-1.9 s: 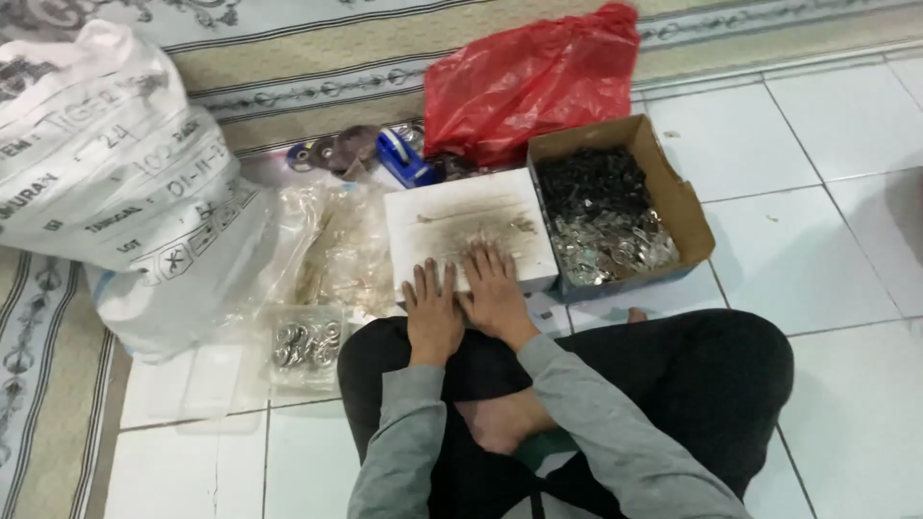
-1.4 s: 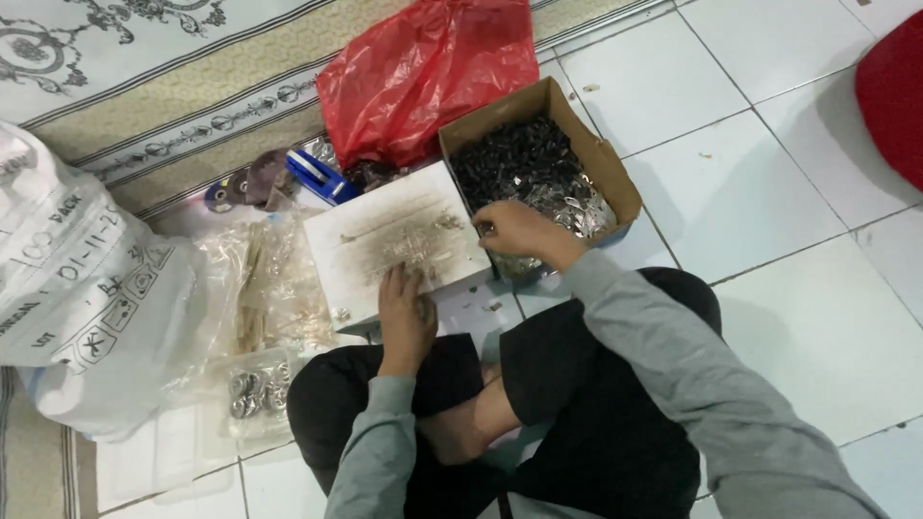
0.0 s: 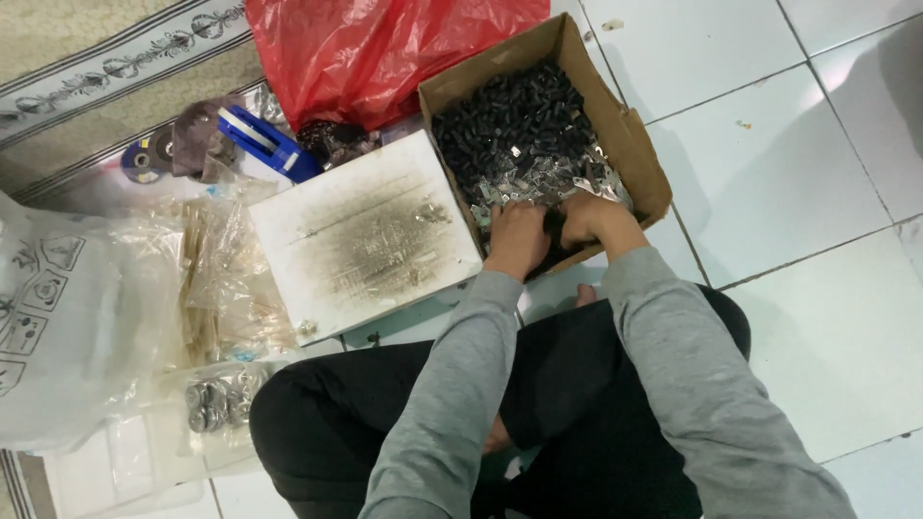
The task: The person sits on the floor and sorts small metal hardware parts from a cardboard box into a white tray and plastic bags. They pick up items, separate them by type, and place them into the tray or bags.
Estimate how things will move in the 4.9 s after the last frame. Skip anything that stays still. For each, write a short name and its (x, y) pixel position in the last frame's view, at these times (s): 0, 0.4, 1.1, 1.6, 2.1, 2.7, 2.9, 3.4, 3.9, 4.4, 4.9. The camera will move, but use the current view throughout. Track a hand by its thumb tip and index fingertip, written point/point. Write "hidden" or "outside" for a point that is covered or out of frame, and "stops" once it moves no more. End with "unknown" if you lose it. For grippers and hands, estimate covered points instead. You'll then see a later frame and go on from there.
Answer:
round silver metal disc: hidden hidden (487, 199) (371, 241) (364, 240) stops
round silver metal disc: hidden hidden (497, 200) (392, 233) (387, 240) stops
tarnished round metal disc: hidden hidden hidden (364, 254) (358, 258) stops
left hand: (541, 234)/(541, 219) (542, 230)/(541, 226) (487, 214)/(484, 203) (371, 251)/(366, 244) (372, 259)/(329, 229) (355, 269)/(321, 248) (357, 265)/(330, 248) (512, 239)/(513, 224) (541, 213)/(541, 197) (539, 215)/(542, 208) (511, 188)/(512, 183)
right hand: (565, 253)/(569, 233) (567, 229)/(571, 221) (499, 217)/(496, 199) (394, 255)/(391, 228) (396, 240)/(384, 227) (503, 193)/(506, 184) (504, 199)/(501, 193) (580, 209)/(575, 195) (570, 184)/(569, 193) (570, 200)/(575, 203) (530, 182)/(528, 177)

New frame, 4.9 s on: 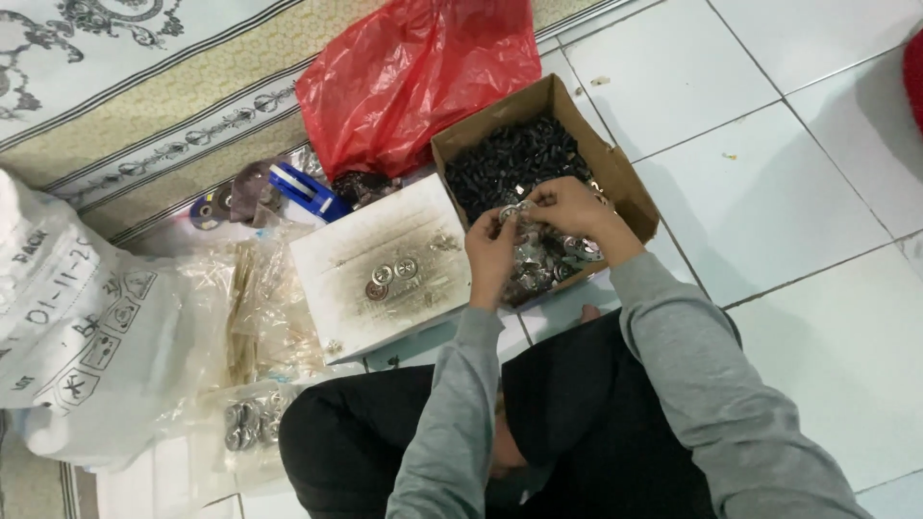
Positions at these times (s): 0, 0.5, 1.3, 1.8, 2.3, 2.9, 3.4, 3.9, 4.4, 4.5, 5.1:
round silver metal disc: (512, 213) (384, 264) (412, 265) stops
left hand: (511, 216)/(512, 212) (390, 266)/(379, 253) (551, 249)/(553, 250) (547, 253)/(549, 252) (550, 252)/(552, 246) (532, 223)/(534, 216) (536, 226)/(538, 214) (540, 223)/(550, 215) (544, 236)/(542, 222) (539, 228)/(542, 218) (533, 222)/(538, 216)
right hand: (528, 210)/(526, 207) (550, 235)/(558, 222) (579, 250)/(583, 257) (593, 246)/(594, 243) (578, 236)/(580, 237) (579, 236)/(575, 224) (589, 223)/(588, 223) (588, 218)/(592, 209) (615, 230)/(623, 235) (611, 227)/(619, 231) (585, 237)/(598, 237)

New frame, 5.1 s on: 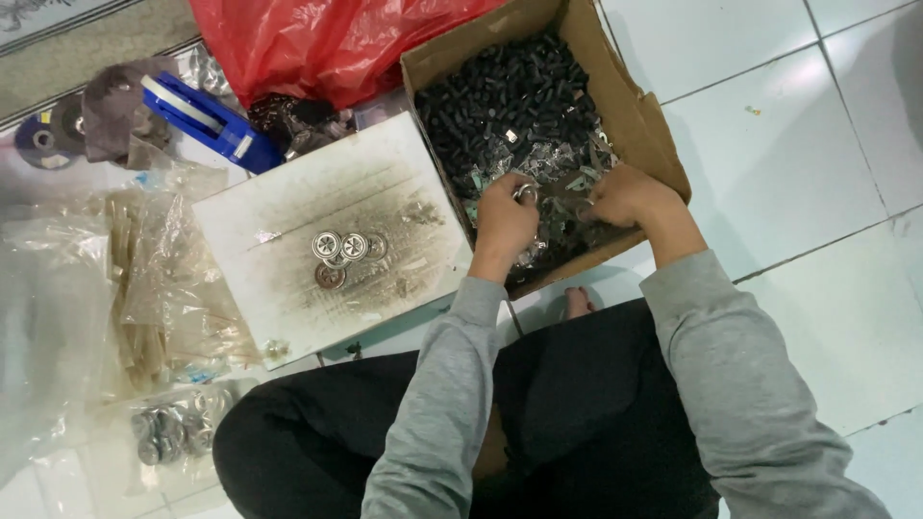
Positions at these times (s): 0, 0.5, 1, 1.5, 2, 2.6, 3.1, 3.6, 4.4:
round silver metal disc: (525, 193) (525, 183) (421, 235) (337, 276) (319, 281) (322, 267) stops
round silver metal disc: hidden (553, 161) (449, 215) (361, 250) (349, 270) (359, 261) stops
left hand: (531, 195)/(536, 185) (559, 179)/(558, 168) (440, 239)/(442, 217) (345, 294)/(333, 244) (304, 289)/(283, 252) (495, 259)/(498, 234) (513, 237)/(515, 215) (515, 233)/(517, 208) (490, 199)/(494, 205)
right hand: (588, 213)/(598, 210) (557, 168)/(557, 166) (454, 219)/(453, 197) (369, 251)/(360, 226) (368, 287)/(358, 252) (564, 206)/(558, 194) (583, 229)/(569, 223) (576, 241)/(560, 255) (571, 212)/(539, 184)

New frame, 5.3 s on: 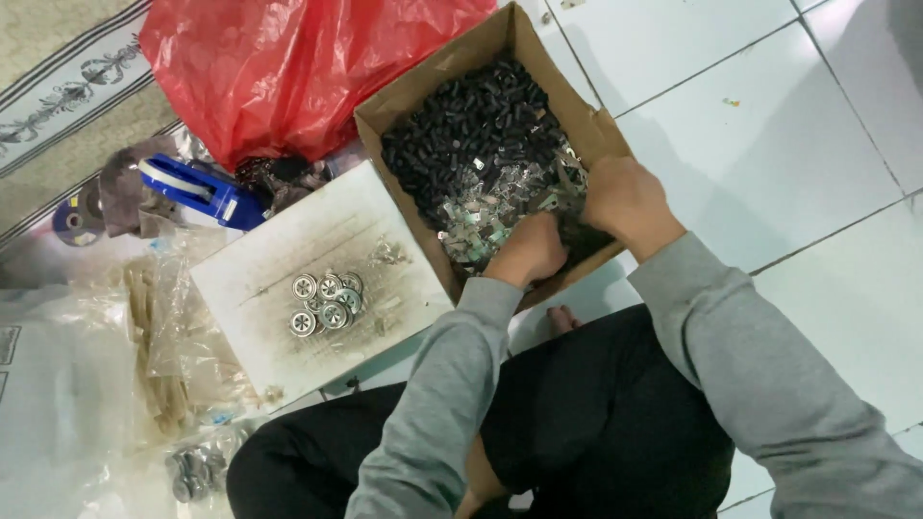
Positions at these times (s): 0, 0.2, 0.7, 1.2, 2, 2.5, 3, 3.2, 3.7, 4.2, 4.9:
small clear plastic bag: hidden hidden hidden hidden hidden hidden hidden hidden hidden (96, 397) (100, 427)
left hand: (552, 242)/(557, 240) (549, 252)/(555, 230) (545, 246)/(550, 217) (543, 246)/(556, 214) (370, 328)/(328, 291) (358, 336)/(294, 307) (230, 399)/(206, 393) (218, 365)/(191, 368) (163, 365)/(131, 380) (110, 425)/(120, 427) (99, 440)/(116, 394)
right hand: (586, 200)/(599, 202) (575, 190)/(584, 199) (589, 185)/(595, 194) (614, 191)/(603, 190) (361, 330)/(333, 290) (360, 333)/(333, 283) (357, 336)/(345, 280) (355, 335)/(344, 279) (355, 334)/(346, 277) (359, 332)/(350, 276) (346, 343)/(343, 289)

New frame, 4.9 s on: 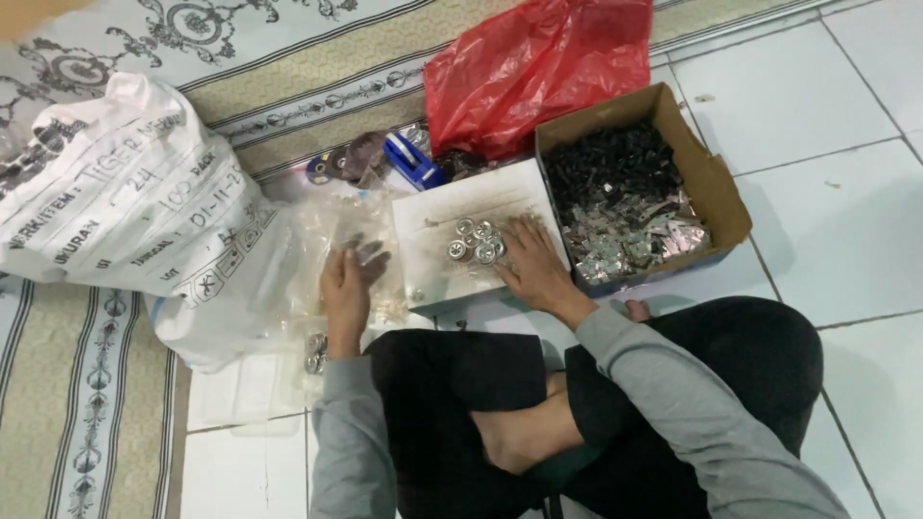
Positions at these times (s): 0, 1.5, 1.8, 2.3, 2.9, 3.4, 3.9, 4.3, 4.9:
round silver metal disc: (486, 252) (485, 249) (481, 246) (488, 258) (481, 229) (472, 241) hidden hidden hidden
small clear plastic bag: (350, 245) (416, 222) (429, 225) (426, 224) (427, 226) (440, 228) (424, 226) (431, 225) (435, 222)
left hand: (351, 249)/(362, 233) (417, 244)/(418, 236) (441, 249)/(439, 247) (439, 248)/(439, 243) (445, 246)/(448, 239) (442, 247)/(443, 235) (414, 233)/(413, 222) (414, 235)/(414, 225) (430, 239)/(432, 232)
right hand: (491, 265)/(499, 231) (482, 263)/(487, 240) (471, 252)/(496, 225) (480, 242)/(496, 228) (471, 226)/(481, 220) (459, 212)/(475, 231) (436, 215)/(442, 227) (446, 262)/(462, 227) (465, 246)/(469, 235)

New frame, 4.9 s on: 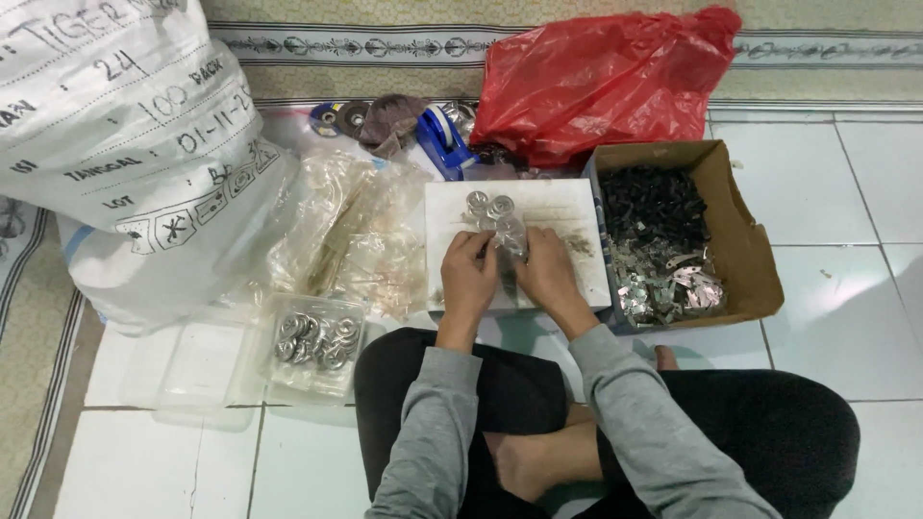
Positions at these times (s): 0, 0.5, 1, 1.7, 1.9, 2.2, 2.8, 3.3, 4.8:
small clear plastic bag: (495, 223) (496, 231) (494, 228) (494, 226) (498, 232) (494, 232) (495, 229) (520, 243) (522, 247)
left hand: (493, 242)/(495, 234) (510, 252)/(514, 242) (488, 240)/(492, 230) (510, 248)/(513, 240) (516, 252)/(517, 244) (518, 254)/(519, 248) (501, 256)/(490, 244) (549, 311)/(539, 260) (512, 302)/(517, 284)
right hand: (517, 256)/(522, 245) (519, 281)/(528, 276) (529, 250)/(532, 234) (531, 263)/(526, 251) (566, 249)/(562, 261) (535, 266)/(531, 280) (530, 238)/(523, 227) (563, 289)/(556, 270) (545, 301)/(538, 293)

